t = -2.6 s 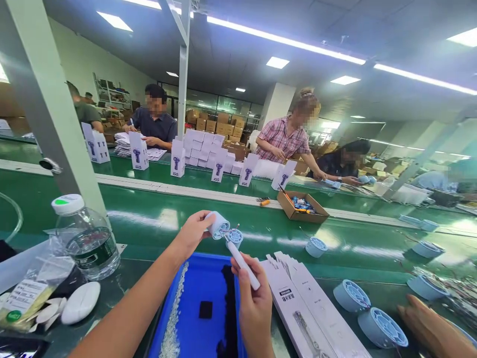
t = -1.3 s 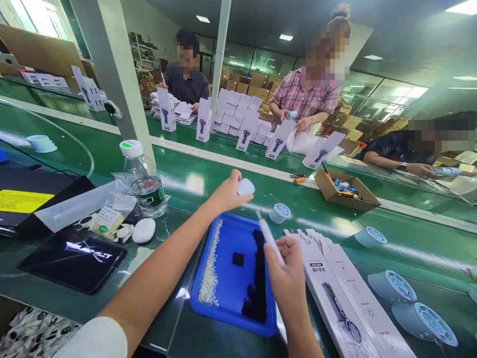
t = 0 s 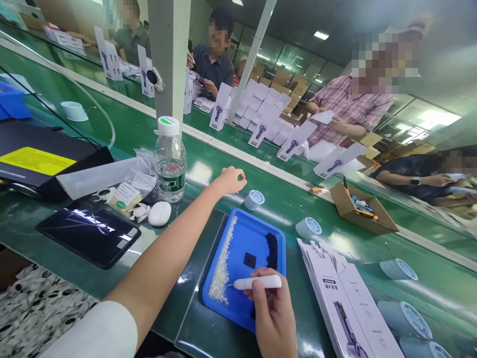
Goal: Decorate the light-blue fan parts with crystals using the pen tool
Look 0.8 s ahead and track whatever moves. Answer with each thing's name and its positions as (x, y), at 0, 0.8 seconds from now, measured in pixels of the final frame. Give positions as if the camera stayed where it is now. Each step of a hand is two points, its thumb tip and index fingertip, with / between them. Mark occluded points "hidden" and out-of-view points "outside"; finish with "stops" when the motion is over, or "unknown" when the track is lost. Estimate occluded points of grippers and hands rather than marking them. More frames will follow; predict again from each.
white pen tool: (257, 283) (282, 300)
right hand: (258, 278)/(255, 275) (277, 293)/(279, 292)

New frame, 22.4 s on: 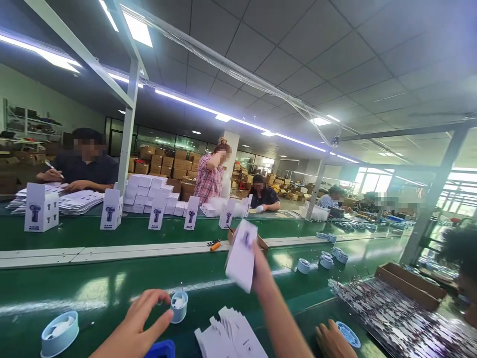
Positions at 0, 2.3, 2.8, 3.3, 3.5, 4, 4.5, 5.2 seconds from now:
white pen tool: hidden hidden hidden hidden (147, 344) outside outside outside
white printed fan box: (242, 255) (199, 221) (199, 221) (199, 221) (199, 221) hidden hidden hidden
light-blue round fan part: hidden (132, 299) (100, 319) (102, 302) (103, 291) (135, 327) (118, 337) (80, 356)
light-blue round fan part: (178, 305) (178, 305) (178, 305) (178, 305) (178, 305) (178, 305) (120, 313) (110, 313)
left hand: (168, 302)/(169, 303) (139, 282)/(139, 302) (113, 292)/(103, 330) (117, 303)/(116, 296) (116, 302)/(109, 285) (133, 343)/(152, 311) (125, 323)/(139, 296) (114, 322)/(132, 296)

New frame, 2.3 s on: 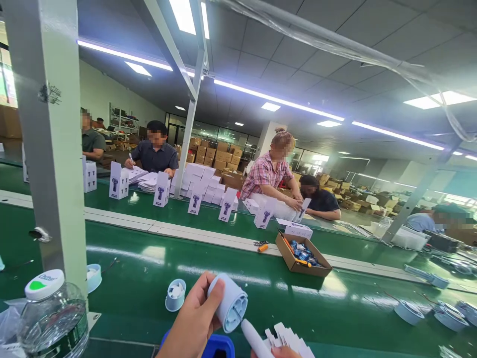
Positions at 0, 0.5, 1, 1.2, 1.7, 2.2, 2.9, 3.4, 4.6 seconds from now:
white pen tool: hidden hidden hidden (222, 335) outside outside outside outside outside
light-blue round fan part: (228, 301) (208, 319) (211, 303) (185, 270) (204, 307) (195, 314) (175, 327) stops
light-blue round fan part: (176, 294) (176, 294) (176, 294) (176, 294) (176, 294) (196, 298) (187, 300) (188, 299) (192, 288)
left hand: (224, 278)/(220, 295) (206, 285)/(196, 316) (214, 301)/(205, 286) (192, 281)/(184, 263) (201, 319)/(214, 294) (198, 302)/(208, 280) (192, 300)/(204, 280) (193, 299)/(205, 279) (200, 286)/(200, 264)

